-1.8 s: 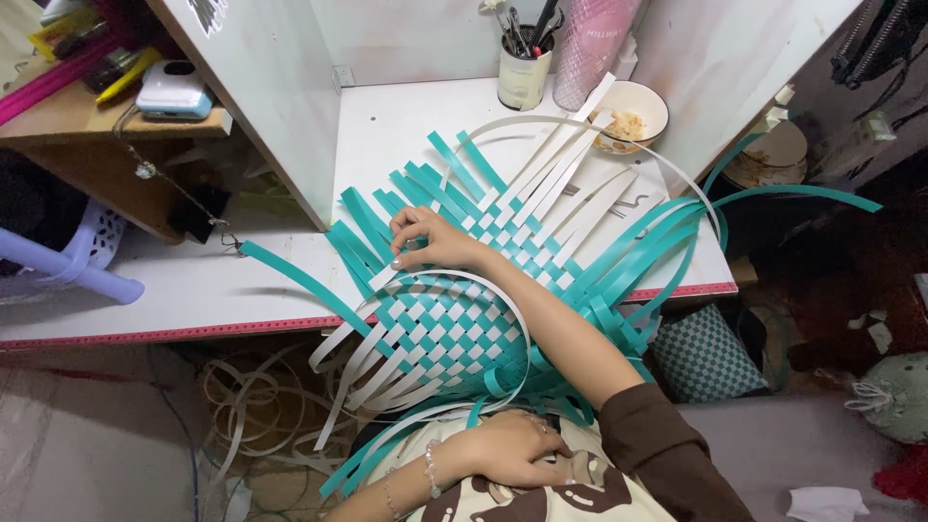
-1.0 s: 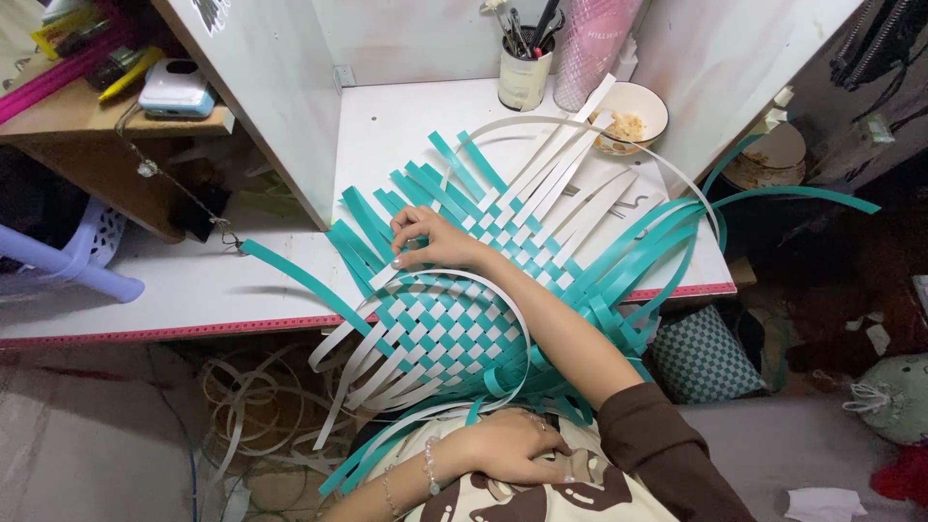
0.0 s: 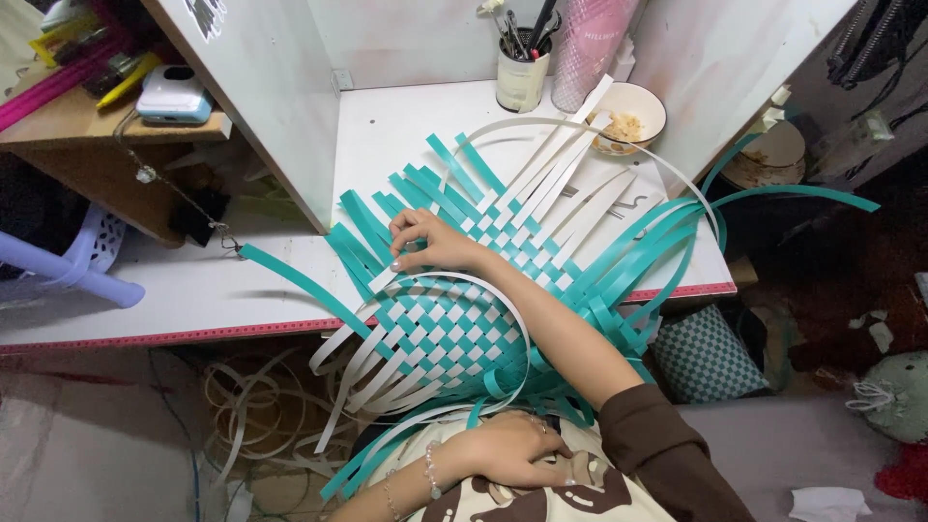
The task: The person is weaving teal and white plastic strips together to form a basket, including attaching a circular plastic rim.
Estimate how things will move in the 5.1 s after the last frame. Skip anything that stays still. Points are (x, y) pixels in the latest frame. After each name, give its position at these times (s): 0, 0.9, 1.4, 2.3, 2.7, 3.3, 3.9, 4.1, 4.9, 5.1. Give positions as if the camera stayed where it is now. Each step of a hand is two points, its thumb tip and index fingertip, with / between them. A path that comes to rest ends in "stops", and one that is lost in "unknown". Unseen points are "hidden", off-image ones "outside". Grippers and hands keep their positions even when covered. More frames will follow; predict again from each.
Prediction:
left hand: (567, 479)/(565, 459) (567, 480)/(564, 459) (566, 480)/(561, 459) (566, 479)/(565, 458) (569, 478)/(561, 453) (570, 478)/(537, 464) (572, 478)/(570, 455) (571, 478)/(569, 455) (569, 475)/(573, 452) (563, 461)/(577, 438)

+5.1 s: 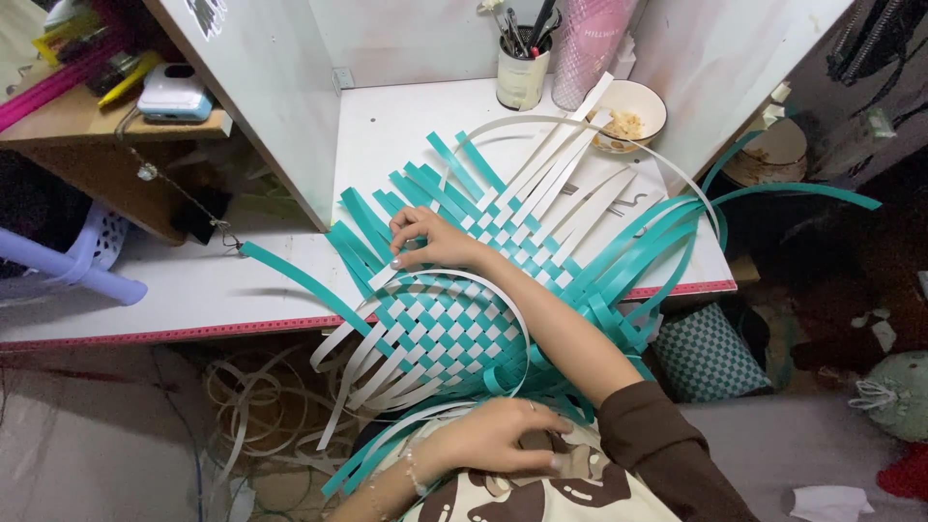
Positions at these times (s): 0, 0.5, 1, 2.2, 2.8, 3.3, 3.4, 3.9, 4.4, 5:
left hand: (558, 457)/(572, 434) (331, 297)/(321, 280) (378, 280)/(378, 266) (357, 266)/(354, 252) (379, 289)/(375, 285) (363, 281)/(351, 253) (359, 281)/(343, 252) (374, 286)/(354, 266) stops
right hand: (391, 265)/(394, 262) (391, 267)/(393, 258) (393, 263)/(393, 260) (396, 263)/(399, 260) (392, 262)/(402, 258) (391, 265)/(397, 259) (391, 265)/(397, 259) (392, 267)/(398, 259) (387, 255)/(381, 227) (376, 287)/(397, 273)

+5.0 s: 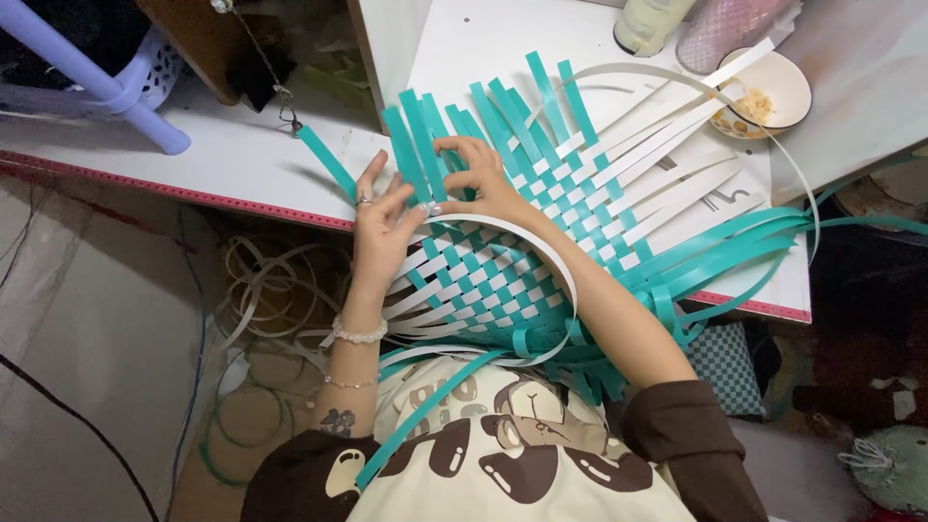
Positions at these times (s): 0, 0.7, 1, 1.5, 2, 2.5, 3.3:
left hand: (423, 205)/(414, 181) (397, 221)/(410, 211) (401, 222)/(419, 219) (398, 214)/(407, 199) (371, 258)/(356, 229) (401, 245)/(384, 233) (376, 241)/(373, 237)
right hand: (428, 209)/(452, 200) (428, 208)/(441, 206) (428, 209)/(441, 206) (427, 208)/(446, 205) (429, 205)/(428, 194) stops

